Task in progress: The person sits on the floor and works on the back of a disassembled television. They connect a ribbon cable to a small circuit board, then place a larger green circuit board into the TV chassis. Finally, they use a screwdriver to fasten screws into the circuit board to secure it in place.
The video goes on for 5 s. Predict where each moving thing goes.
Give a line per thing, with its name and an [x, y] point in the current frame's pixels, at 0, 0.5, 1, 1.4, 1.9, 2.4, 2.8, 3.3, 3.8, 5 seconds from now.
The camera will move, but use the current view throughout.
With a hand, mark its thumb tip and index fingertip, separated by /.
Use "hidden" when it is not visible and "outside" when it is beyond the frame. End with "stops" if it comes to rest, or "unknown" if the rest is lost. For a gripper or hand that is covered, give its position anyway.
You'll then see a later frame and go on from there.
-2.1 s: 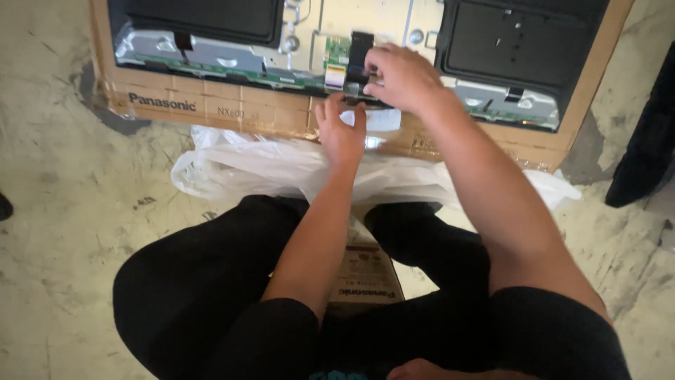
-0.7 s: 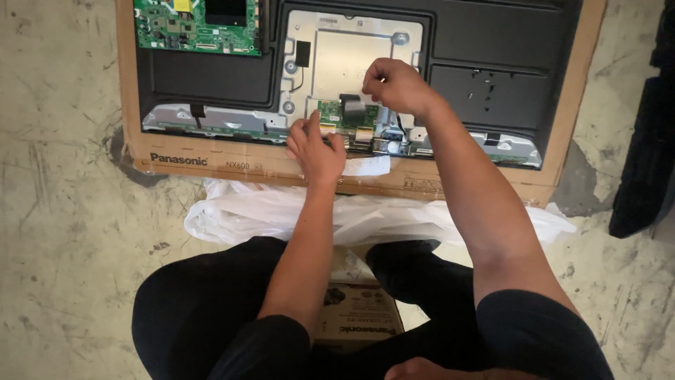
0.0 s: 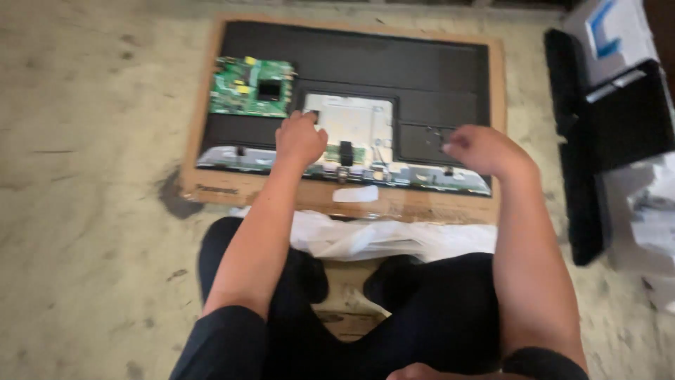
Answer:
large green circuit board: [252, 87] [252, 87] [252, 87] [252, 87] [252, 87] [334, 24] outside outside [469, 81] [446, 105]
left hand: [323, 134]/[313, 126] [367, 202]/[364, 191] [376, 231]/[377, 212] [361, 229]/[366, 207] [299, 134]/[291, 125] [309, 83]/[291, 71] [305, 64]/[290, 73] [359, 41]/[345, 42] [412, 109]/[394, 118] [392, 127]/[383, 134]
right hand: [450, 150]/[455, 142] [461, 150]/[463, 142] [437, 153]/[442, 145] [421, 161]/[421, 148] [455, 186]/[455, 169] [408, 135]/[411, 140] [366, 100]/[375, 96] [441, 94]/[448, 82] [476, 160]/[484, 153] [468, 177]/[475, 169]

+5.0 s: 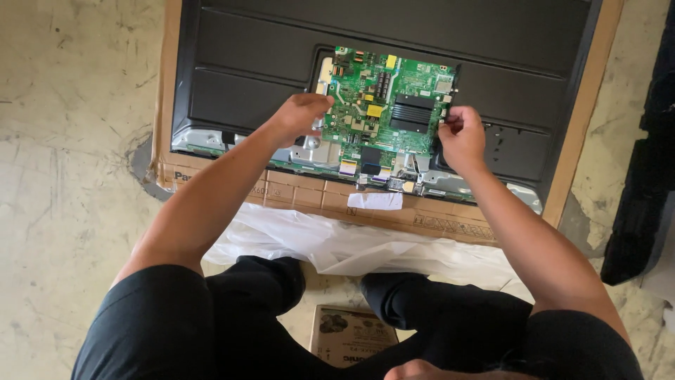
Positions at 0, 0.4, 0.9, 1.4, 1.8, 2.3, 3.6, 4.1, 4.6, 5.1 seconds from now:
large green circuit board: [388, 101] [386, 104] [386, 104] [385, 109] [385, 112] [389, 108] [386, 106] [387, 109] [385, 113] [385, 117]
left hand: [334, 96]/[326, 102] [331, 96]/[323, 106] [333, 99]/[323, 108] [330, 102]/[323, 114] [326, 108]/[325, 118] [317, 126]/[327, 102] [316, 118]/[325, 98] [318, 117]/[326, 101] [316, 119]/[325, 105] [319, 121]/[326, 110]

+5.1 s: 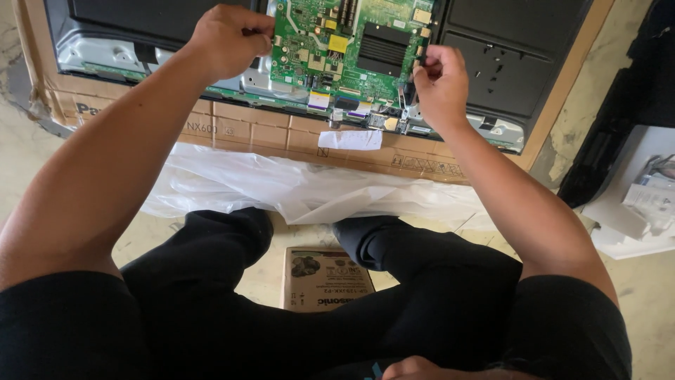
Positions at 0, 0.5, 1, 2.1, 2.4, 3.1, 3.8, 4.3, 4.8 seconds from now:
left hand: [264, 45]/[272, 28] [263, 40]/[270, 30] [258, 38]/[267, 37] [261, 37]/[267, 40] [260, 38]/[266, 43] [268, 46]/[263, 63] [264, 52]/[271, 38] [257, 53]/[267, 44] [259, 59]/[256, 60]

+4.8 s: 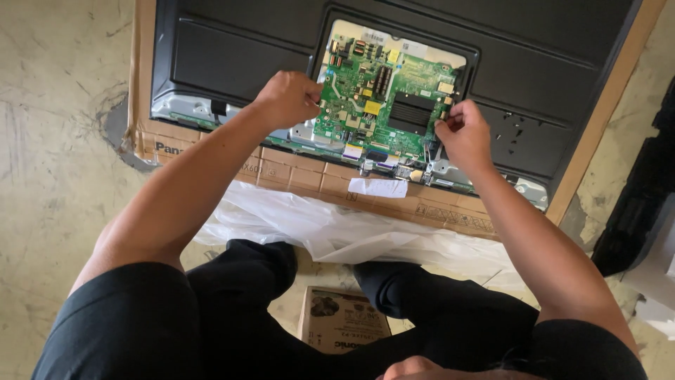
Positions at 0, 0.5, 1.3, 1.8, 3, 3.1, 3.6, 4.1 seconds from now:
large green circuit board: [386, 97] [386, 109] [379, 112] [378, 109] [385, 100] stops
left hand: [311, 107]/[309, 108] [312, 80]/[316, 72] [315, 87]/[316, 85] [314, 89]/[318, 75] [309, 113]/[317, 91] [309, 112]/[318, 92] [304, 103]/[318, 94] [303, 103]/[321, 91]
right hand: [440, 124]/[449, 118] [451, 107]/[464, 100] [444, 99]/[455, 78] [440, 101]/[453, 79] [418, 168]/[418, 162] [419, 167]/[421, 165] [413, 175]/[418, 173] [443, 122]/[449, 109]

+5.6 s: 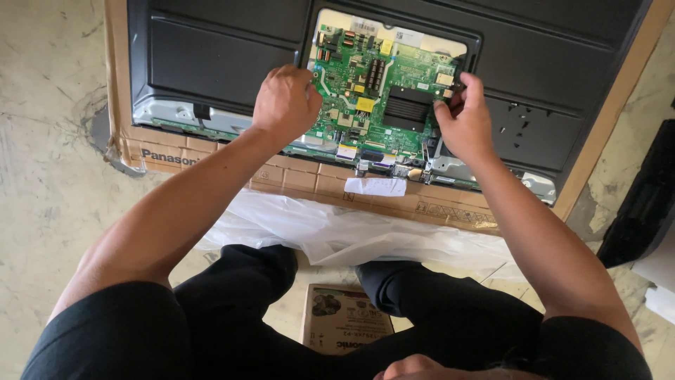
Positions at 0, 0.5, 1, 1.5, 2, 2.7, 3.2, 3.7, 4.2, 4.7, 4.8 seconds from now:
large green circuit board: [381, 93] [383, 95] [384, 96] [383, 96] [383, 94] [383, 93] [381, 95] [382, 94] [391, 94] [403, 90] [402, 90]
left hand: [307, 91]/[309, 86] [308, 91]/[312, 84] [308, 91]/[312, 80] [305, 91]/[306, 78] [305, 88]/[306, 76] [305, 88]/[306, 71] [307, 88]/[309, 66] [307, 87]/[307, 65] [301, 85]/[307, 69] [302, 78]/[301, 58] [300, 76]/[297, 59]
right hand: [440, 106]/[462, 77] [442, 105]/[456, 82] [442, 107]/[455, 84] [436, 112]/[456, 82] [429, 146]/[462, 77] [434, 133]/[464, 77] [442, 125]/[461, 78] [443, 114]/[460, 80] [571, 73]/[568, 63] [524, 114]/[524, 111] [523, 114]/[523, 112]

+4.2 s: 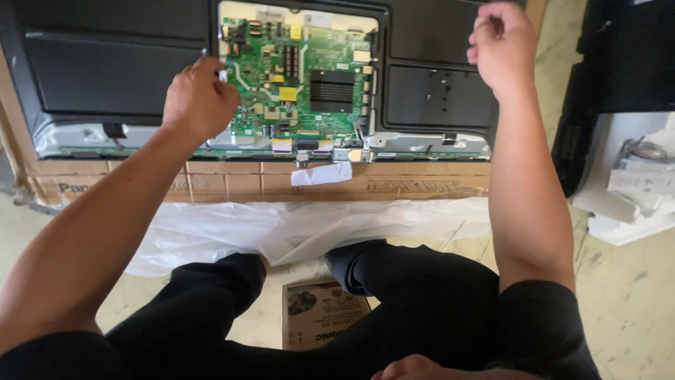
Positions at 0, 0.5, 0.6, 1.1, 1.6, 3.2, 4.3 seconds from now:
large green circuit board: [296, 80] [304, 74] [305, 75] [302, 65] stops
long screwdriver with blue and black handle: hidden hidden hidden hidden hidden [600, 289] outside
small screw: hidden hidden hidden [438, 82] [456, 138] [257, 6] [153, 40]
left hand: [216, 87]/[219, 69] [214, 80]/[209, 59] [212, 78]/[206, 60] [206, 65]/[198, 49] [457, 166]/[474, 139] [243, 21]/[236, 1] [154, 64]/[144, 40]
right hand: [482, 26]/[478, 16] [452, 75]/[452, 72] [451, 75]/[451, 73] [450, 78]/[450, 78] [473, 143]/[468, 135] [585, 280]/[586, 277] outside

